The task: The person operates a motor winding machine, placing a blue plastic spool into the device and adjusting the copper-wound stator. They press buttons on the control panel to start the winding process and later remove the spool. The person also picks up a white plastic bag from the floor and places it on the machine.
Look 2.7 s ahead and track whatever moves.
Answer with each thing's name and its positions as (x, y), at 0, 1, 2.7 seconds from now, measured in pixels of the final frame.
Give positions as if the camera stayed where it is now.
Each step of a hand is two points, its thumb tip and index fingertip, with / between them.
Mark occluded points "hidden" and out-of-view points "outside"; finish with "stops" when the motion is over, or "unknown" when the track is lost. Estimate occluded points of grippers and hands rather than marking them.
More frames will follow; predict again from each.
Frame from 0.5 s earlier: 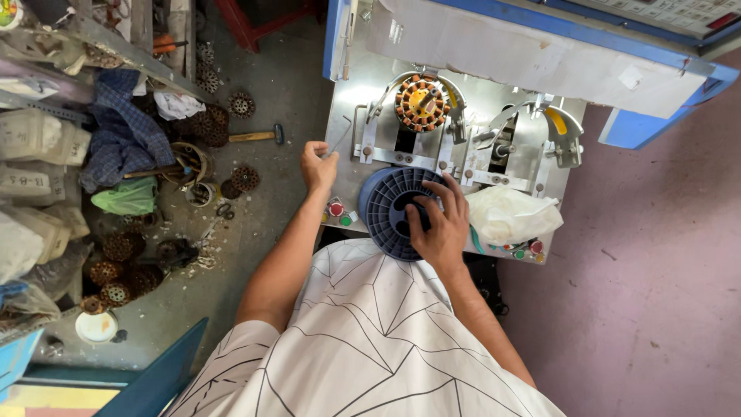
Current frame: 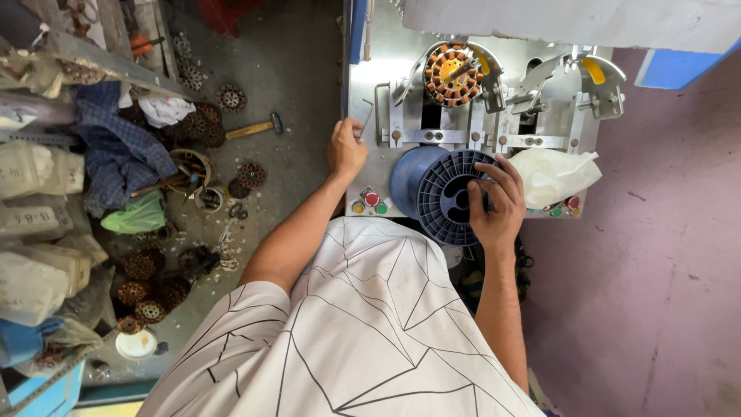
blue plastic spool: (449, 195) (462, 196) (490, 208)
small metal hex key: (366, 118) (382, 116) (382, 116)
left hand: (360, 141)/(358, 128) (373, 141)/(365, 125) (503, 148)/(499, 152)
right hand: (472, 180)/(474, 182) (478, 186)/(480, 187) outside

